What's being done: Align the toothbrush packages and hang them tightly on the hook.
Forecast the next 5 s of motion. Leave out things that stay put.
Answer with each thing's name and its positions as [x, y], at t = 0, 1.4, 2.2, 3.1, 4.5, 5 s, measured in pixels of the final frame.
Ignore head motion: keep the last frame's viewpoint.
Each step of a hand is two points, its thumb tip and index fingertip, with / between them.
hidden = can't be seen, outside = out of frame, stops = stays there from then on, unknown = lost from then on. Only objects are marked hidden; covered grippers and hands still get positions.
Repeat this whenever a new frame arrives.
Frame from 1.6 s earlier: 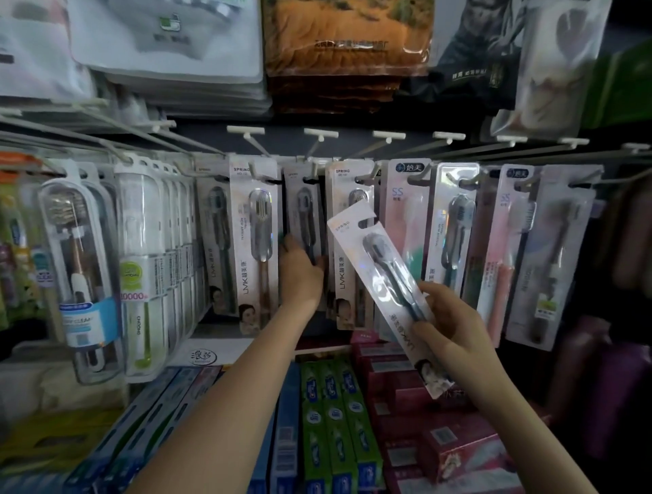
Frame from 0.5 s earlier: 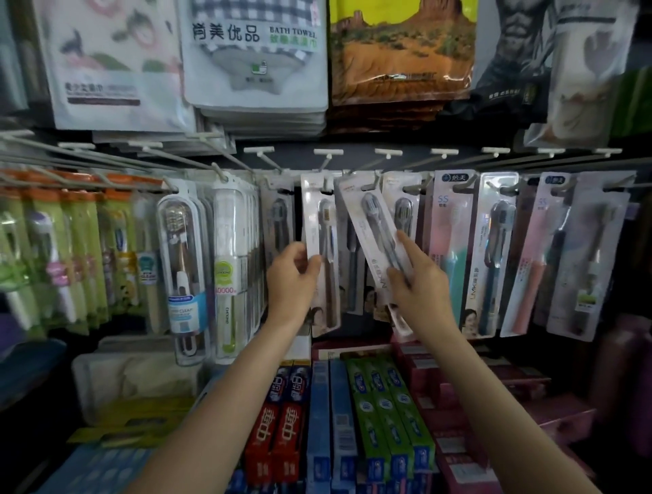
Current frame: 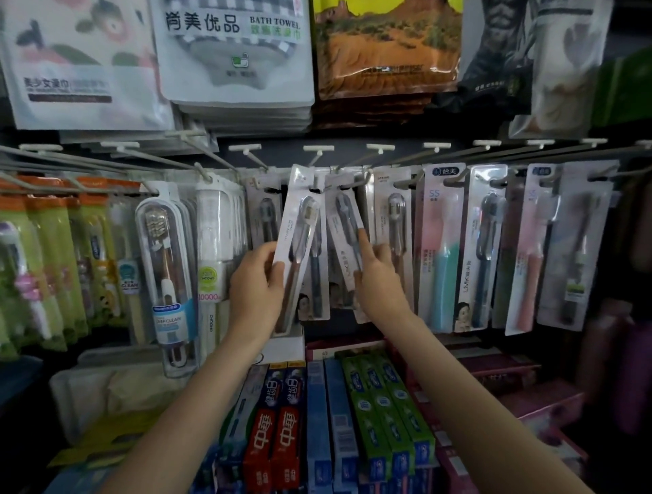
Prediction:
blue-gray toothbrush in white card pack: [350, 244] [343, 234] hidden hidden hidden hidden
brown toothbrush in white card pack: [297, 250] [292, 250] [291, 253] [359, 245] [345, 243] [345, 243]
blue-gray toothbrush in white card pack: [316, 260] [347, 269] [358, 250] [343, 265] hidden hidden
white toothbrush in clear sleeve with teal label: hidden hidden hidden [315, 255] [309, 269] [119, 287]
left hand: [279, 259]/[281, 240] [273, 261]/[275, 233] [276, 262]/[281, 248] [308, 255]/[294, 245] [315, 270]/[309, 262] [116, 280]/[73, 238]
right hand: [362, 272]/[362, 222] [380, 272]/[353, 241] [367, 281]/[376, 243] [381, 248]/[373, 228] [361, 264]/[362, 239] [190, 268]/[172, 238]

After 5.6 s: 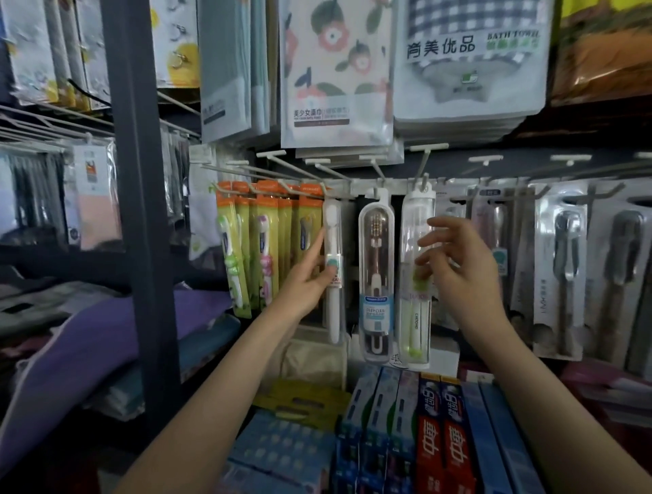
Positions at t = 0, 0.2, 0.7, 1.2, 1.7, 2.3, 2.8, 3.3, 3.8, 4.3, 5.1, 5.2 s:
pink toothbrush in clear sleeve with teal label: [498, 260] [495, 259] [488, 257] [490, 261] [548, 250] [515, 256] [500, 255] [504, 254] [513, 261] [551, 275] [330, 263] [330, 260]
clear toothbrush case with green label: [416, 280] [416, 280] [416, 267] [415, 269] [422, 276] [417, 270] [419, 271] [418, 271] [429, 271] [420, 275] stops
left hand: [336, 264]/[325, 221] [333, 268]/[317, 225] [440, 279]/[432, 222] [426, 290]/[417, 229] [433, 290]/[416, 235] [431, 296]/[413, 238] [434, 293]/[415, 237] [431, 295]/[418, 236] [463, 275]/[457, 229] [483, 247]/[480, 207] [316, 217]/[309, 190] [321, 214]/[311, 185]
right hand: [430, 247]/[424, 221] [452, 247]/[447, 224] [466, 262]/[493, 241] [473, 272]/[501, 240] [564, 265]/[548, 215] [516, 269]/[519, 226] [491, 270]/[502, 236] [503, 266]/[511, 228] [505, 275]/[520, 237] [542, 296]/[569, 234] [402, 256]/[419, 203] [436, 246]/[456, 196]

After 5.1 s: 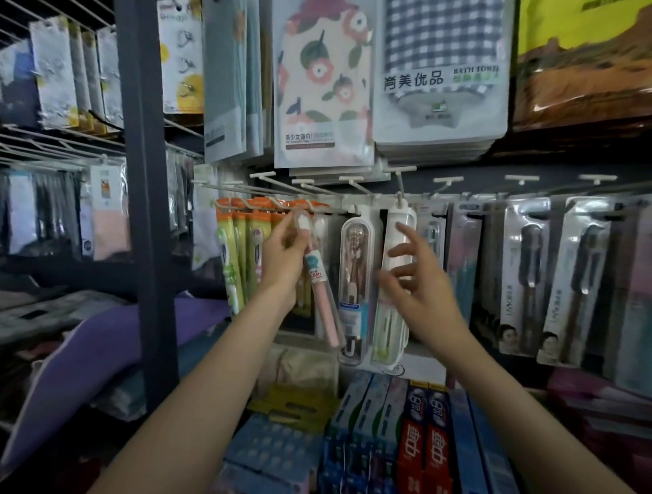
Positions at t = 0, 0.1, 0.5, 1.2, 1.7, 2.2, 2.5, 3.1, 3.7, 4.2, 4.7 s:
brown toothbrush in white card pack: [525, 277] [525, 277] [525, 277] [525, 277] [525, 277] [525, 277] [525, 277] [525, 277] [525, 277] [536, 282] [508, 283]
pink and teal toothbrush pack: [464, 260] [464, 260] [464, 260] [467, 260] [464, 265] [463, 270] [498, 275] [529, 345] outside outside outside
left hand: [304, 231]/[298, 206] [308, 228]/[300, 202] [312, 241]/[309, 208] [404, 270]/[405, 231] [396, 282]/[400, 244] [389, 285]/[400, 246] [392, 284]/[400, 251] [389, 296]/[403, 262] [528, 275]/[510, 240] [520, 261]/[514, 258] [485, 279]/[488, 274]
right hand: [378, 267]/[392, 219] [409, 257]/[426, 213] [437, 269]/[452, 237] [426, 285]/[447, 269] [452, 303]/[479, 288] [454, 310]/[483, 282] [518, 305]/[527, 275] [572, 397]/[565, 382] outside outside [533, 338]/[556, 281]

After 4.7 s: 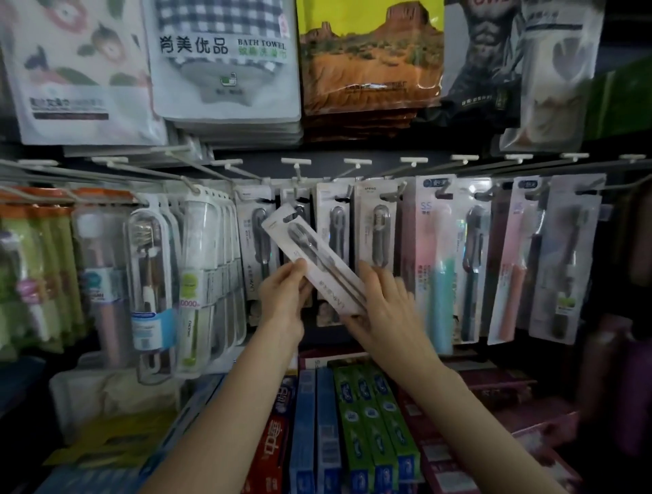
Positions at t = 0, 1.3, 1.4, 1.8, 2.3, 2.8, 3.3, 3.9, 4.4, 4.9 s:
blue-gray toothbrush in white card pack: hidden hidden hidden hidden hidden hidden hidden [334, 265] [336, 260] [316, 268]
brown toothbrush in white card pack: [320, 265] [298, 256] [295, 257] [296, 248] stops
blue-gray toothbrush in white card pack: [335, 229] [344, 258] [349, 259] [351, 264] [318, 280] [335, 265] [357, 253] stops
left hand: [305, 263]/[308, 258] [287, 311]/[283, 288] [287, 316]/[283, 295] [279, 318]/[276, 294] [311, 283]/[296, 250] [331, 275]/[311, 240] [351, 262]/[329, 228] [341, 294]/[343, 285] [356, 310]/[337, 278] [305, 313]/[304, 296]
right hand: [338, 315]/[354, 259] [360, 293]/[362, 253] [375, 292]/[369, 249] [385, 291]/[369, 251] [340, 313]/[329, 274] [346, 293]/[343, 274] [373, 275]/[375, 246] [371, 292]/[376, 279] [371, 301]/[371, 298] [372, 301]/[375, 294]

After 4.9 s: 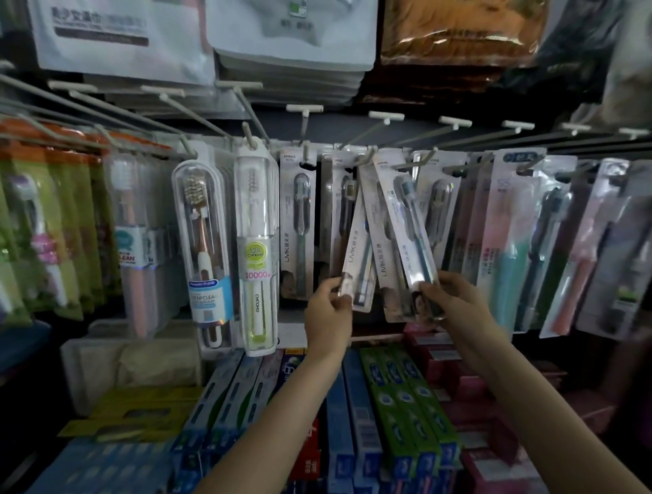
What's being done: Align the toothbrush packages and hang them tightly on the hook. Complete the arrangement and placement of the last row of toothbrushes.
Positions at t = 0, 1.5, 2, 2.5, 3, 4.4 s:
blue-gray toothbrush in white card pack: [410, 234] [388, 234] [384, 232] [383, 233] [381, 246] [383, 234]
brown toothbrush in white card pack: [440, 216] [440, 216] [429, 231] [442, 241] [423, 269] [342, 230]
blue-gray toothbrush in white card pack: hidden hidden hidden hidden [437, 211] [422, 239]
left hand: [345, 292]/[343, 274] [386, 211]/[369, 185] [376, 266]/[372, 273] [370, 297]/[372, 300] [362, 295]/[358, 280] [385, 274]/[360, 252]
right hand: [419, 283]/[421, 276] [411, 237]/[415, 215] [420, 276]/[443, 245] [459, 286]/[463, 222] [435, 304]/[438, 287] [429, 277]/[438, 250]

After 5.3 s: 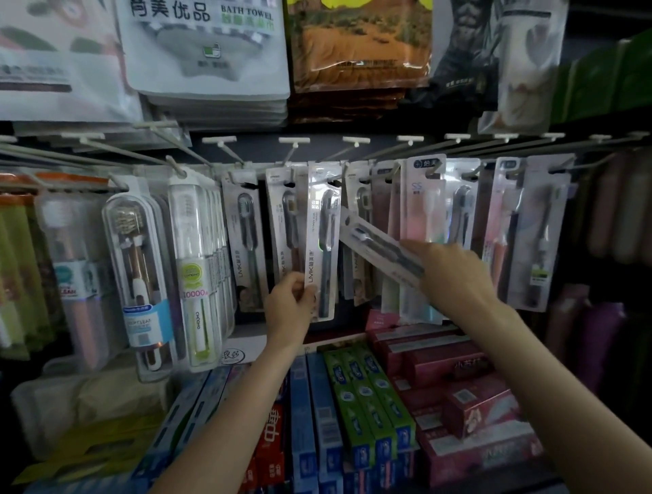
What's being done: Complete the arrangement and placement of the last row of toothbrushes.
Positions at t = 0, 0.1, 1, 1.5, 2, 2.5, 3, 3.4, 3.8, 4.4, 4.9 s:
blue-gray toothbrush in white card pack: [387, 255] [388, 254] [361, 230] [359, 231] [354, 237] [325, 240] [317, 231] [318, 232] [321, 234] [327, 239] [323, 219]
brown toothbrush in white card pack: [360, 219] [360, 219] [360, 219] [360, 219] [360, 219] [360, 219] [345, 232] [350, 234] [365, 222] [399, 271] [289, 245]
left hand: [312, 283]/[313, 280] [309, 282]/[309, 280] [302, 265]/[305, 254] [309, 249]/[301, 228] [309, 249]/[302, 208] [322, 257]/[319, 257] [312, 251]/[308, 257] [313, 251]/[310, 255] [320, 251]/[314, 262] [327, 257]/[323, 266] [283, 231]/[254, 207]
right hand: [431, 259]/[398, 228] [432, 268]/[399, 233] [402, 253]/[383, 219] [402, 256]/[383, 227] [388, 262]/[373, 234] [348, 277]/[346, 267] [358, 262]/[369, 237] [353, 267]/[361, 245] [389, 269]/[392, 208] [406, 291]/[412, 270] [308, 262]/[305, 237]

